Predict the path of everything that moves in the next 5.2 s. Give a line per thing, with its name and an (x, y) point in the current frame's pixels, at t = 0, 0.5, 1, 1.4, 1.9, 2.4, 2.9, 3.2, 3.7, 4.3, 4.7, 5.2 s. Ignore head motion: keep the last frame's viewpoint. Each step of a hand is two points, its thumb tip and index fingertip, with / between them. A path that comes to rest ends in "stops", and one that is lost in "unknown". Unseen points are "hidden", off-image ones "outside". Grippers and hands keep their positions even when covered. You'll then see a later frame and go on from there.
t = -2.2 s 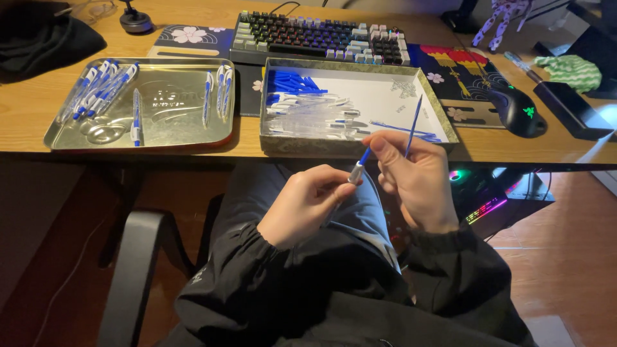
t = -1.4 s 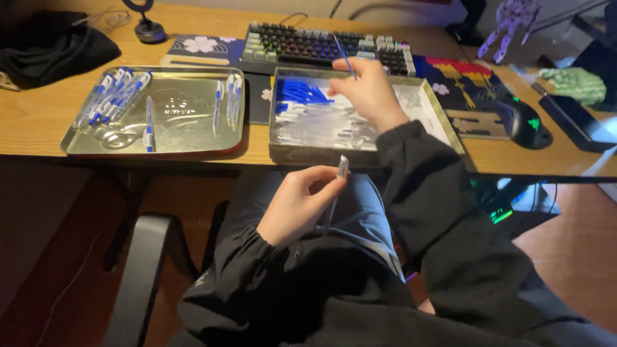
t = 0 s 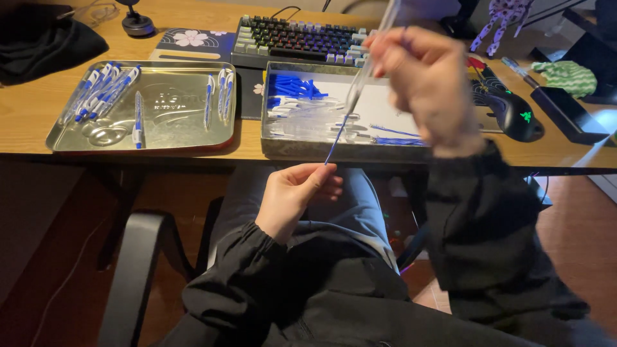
thin blue ink refill: hidden hidden hidden hidden hidden (407, 60) (410, 120) (413, 114) (419, 102) (411, 111) (404, 116) (390, 156)
thin blue ink refill: (336, 140) (316, 116) (300, 114) (316, 120) (324, 122) hidden hidden hidden hidden hidden hidden hidden
clear pen with white clip: (208, 101) (208, 101) (208, 101) (208, 101) (208, 101) (208, 101) (208, 101) (208, 101) (215, 103) (208, 98) (219, 78) (358, 185)
left hand: (328, 170)/(337, 170) (310, 161)/(318, 158) (298, 156)/(306, 154) (309, 160)/(316, 161) (315, 163)/(325, 164) (312, 162)/(328, 163) (312, 159)/(327, 168) (218, 102)/(233, 103) (208, 107)/(205, 110) (209, 115)/(207, 113) (202, 106)/(204, 82) (348, 181)/(361, 172)
right hand: (376, 42)/(365, 44) (333, 104)/(321, 99) (323, 74)/(312, 80) (331, 76)/(322, 78) (360, 67)/(346, 89) (386, 72)/(392, 77) (407, 139)/(407, 134) (427, 94)/(415, 110) (417, 113)/(401, 129) (413, 121)/(399, 132) (400, 128)/(387, 137) (371, 156)/(365, 155)

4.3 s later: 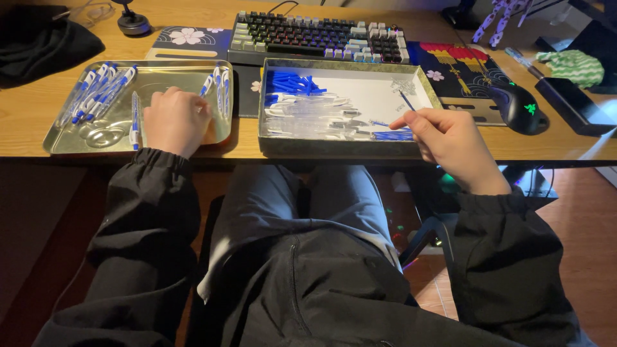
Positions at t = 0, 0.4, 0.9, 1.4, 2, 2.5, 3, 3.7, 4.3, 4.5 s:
thin blue ink refill: (409, 104) (402, 109) (388, 150) (399, 142) (386, 150) (367, 162) (375, 162) (388, 154) (429, 147) (447, 100)
clear pen with white clip: (203, 94) (213, 74) (355, 180) (338, 173) (328, 176) (329, 172) (331, 169) (334, 166) (344, 181) (342, 176)
blue pen plunger: hidden hidden hidden (362, 149) (326, 132) (300, 132) (311, 141) (343, 151) (365, 150) (380, 111)
left hand: (205, 112)/(203, 110) (196, 103)/(198, 78) (346, 177)/(358, 167) (343, 180)/(340, 169) (332, 165)/(329, 153) (325, 158)/(320, 149) (339, 164)/(336, 151) (337, 178)/(333, 168) (342, 189)/(340, 184) (342, 186)/(342, 183)
right hand: (411, 114)/(397, 126) (398, 122)/(385, 132) (369, 150)/(362, 150) (390, 134)/(370, 134) (371, 143)/(355, 148) (350, 159)/(337, 153) (353, 157)/(340, 154) (340, 156)/(343, 150) (383, 135)/(374, 135) (393, 86)/(390, 90)

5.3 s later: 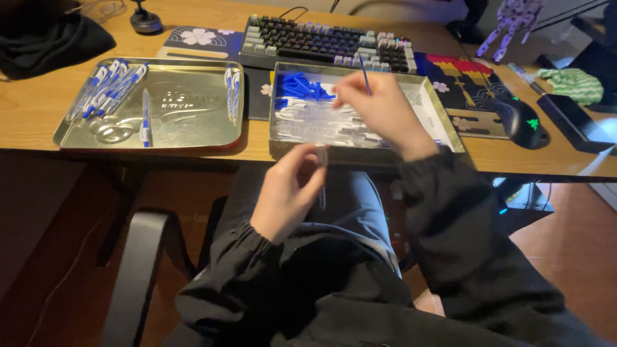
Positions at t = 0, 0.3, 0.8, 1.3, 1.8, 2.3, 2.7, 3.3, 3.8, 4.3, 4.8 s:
thin blue ink refill: (364, 75) (378, 87) (406, 111) (426, 109) (442, 108) (429, 123) (425, 107) (339, 93) (372, 80) (425, 59) (382, 98)
clear pen with white clip: (322, 176) (313, 152) (349, 118) (421, 16) (417, 116) (409, 146) (386, 129) hidden hidden hidden hidden
thin blue ink refill: hidden hidden hidden (340, 127) (327, 119) (327, 121) (321, 120) (310, 118) (326, 131) (345, 139) (344, 131)
left hand: (325, 171)/(326, 150) (306, 147)/(292, 132) (346, 172)/(349, 167) (336, 170)/(346, 168) (328, 164)/(336, 165) (328, 163)/(336, 168) (322, 162)/(329, 162) (314, 160)/(319, 159) (322, 169)/(325, 166) (334, 177)/(341, 180) (333, 173)/(339, 167)
right hand: (340, 88)/(331, 89) (346, 170)/(332, 162) (348, 130)/(343, 124) outside/(467, 12) (422, 133)/(415, 120) (422, 152)/(415, 151) (401, 142)/(397, 140) (331, 115)/(330, 107) (335, 99)/(326, 91) (406, 76)/(411, 70) (341, 124)/(330, 125)

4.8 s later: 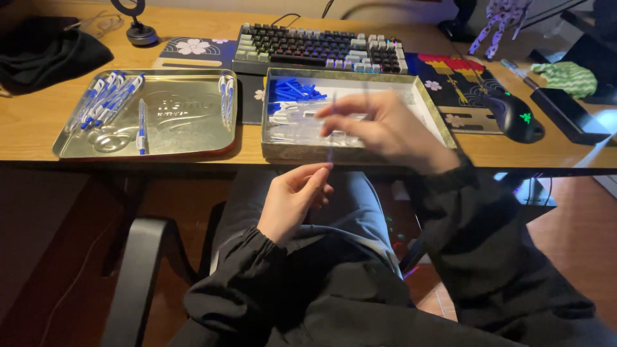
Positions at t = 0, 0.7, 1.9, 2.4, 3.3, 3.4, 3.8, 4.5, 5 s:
thin blue ink refill: (366, 96) (414, 113) (420, 149) (443, 146) (381, 145) (378, 145) (375, 168) (365, 173) (365, 170)
thin blue ink refill: (332, 130) (411, 144) hidden hidden hidden hidden hidden hidden hidden
clear pen with white clip: (142, 127) (142, 127) hidden (363, 166) (301, 169) (302, 163) (300, 164) (331, 182) (333, 186)
blue pen plunger: hidden hidden hidden hidden (294, 118) (306, 123) (306, 136) (317, 146) (324, 151)
left hand: (326, 173)/(332, 167) (323, 174)/(331, 174) (212, 100)/(215, 84) (343, 173)/(349, 158) (302, 140)/(306, 140) (312, 145)/(308, 146) (303, 147)/(315, 152) (330, 166)/(328, 158) (336, 174)/(332, 163)
right hand: (328, 124)/(318, 125) (403, 139)/(403, 141) (386, 158)/(373, 164) (395, 137)/(381, 145) (362, 154)/(346, 169) (365, 154)/(346, 166) (369, 151)/(347, 163) (361, 157)/(342, 169) (355, 162)/(336, 174)

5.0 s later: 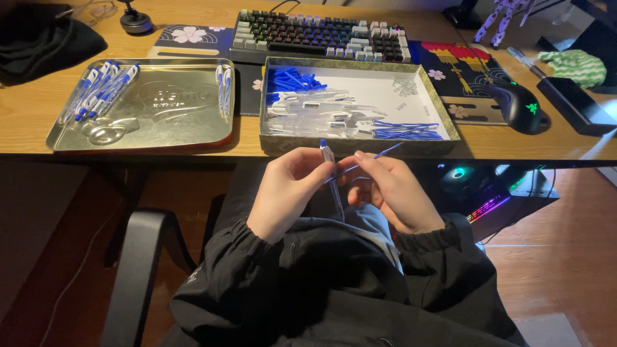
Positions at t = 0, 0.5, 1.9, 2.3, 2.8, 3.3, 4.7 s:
thin blue ink refill: (364, 162) (372, 154) (334, 76) (291, 35) (307, 46) (333, 63) hidden
clear pen with white clip: (332, 179) (323, 173) (292, 150) (293, 162) (257, 128) (297, 78) hidden
blue pen plunger: (323, 143) (302, 135) (293, 109) hidden hidden hidden hidden
left hand: (334, 167)/(331, 155) (320, 153)/(317, 146) (298, 143)/(302, 139) (296, 149)/(305, 152) (234, 118)/(222, 101) (281, 139)/(296, 135) (284, 146)/(294, 146)
right hand: (355, 154)/(335, 166) (362, 150)/(345, 149) (288, 92)/(288, 87) (292, 54)/(296, 64) (269, 127)/(269, 127) (291, 82)/(283, 84) (315, 82)/(312, 87)

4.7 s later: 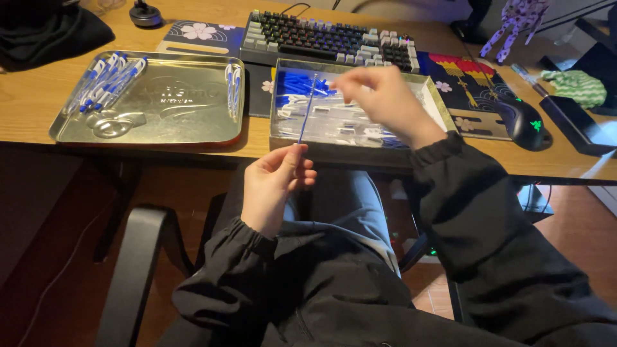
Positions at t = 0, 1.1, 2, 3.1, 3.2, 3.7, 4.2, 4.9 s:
thin blue ink refill: hidden (418, 60) (416, 45) (468, 105) (474, 118) (448, 151) (437, 154) (428, 156)
thin blue ink refill: (308, 110) (320, 117) (388, 98) hidden hidden hidden hidden hidden
clear pen with white clip: (228, 89) (228, 89) (228, 89) (228, 89) (228, 89) (231, 86) (222, 85) (197, 86)
clear pen with white clip: (235, 92) (235, 92) (235, 92) (235, 92) (235, 92) (235, 92) (227, 88) (219, 92)
left hand: (296, 148)/(305, 148) (308, 153)/(317, 155) (312, 151)/(326, 152) (185, 86)/(187, 87) (196, 98)/(186, 91) (233, 104)/(239, 102) (217, 108)/(214, 100) (211, 99)/(208, 103)
right hand: (333, 86)/(329, 91) (421, 82)/(417, 89) (377, 67)/(366, 65) (437, 115)/(419, 130) (441, 128)/(420, 140) (419, 159)/(404, 171) (410, 164)/(394, 173) (404, 165)/(387, 175)

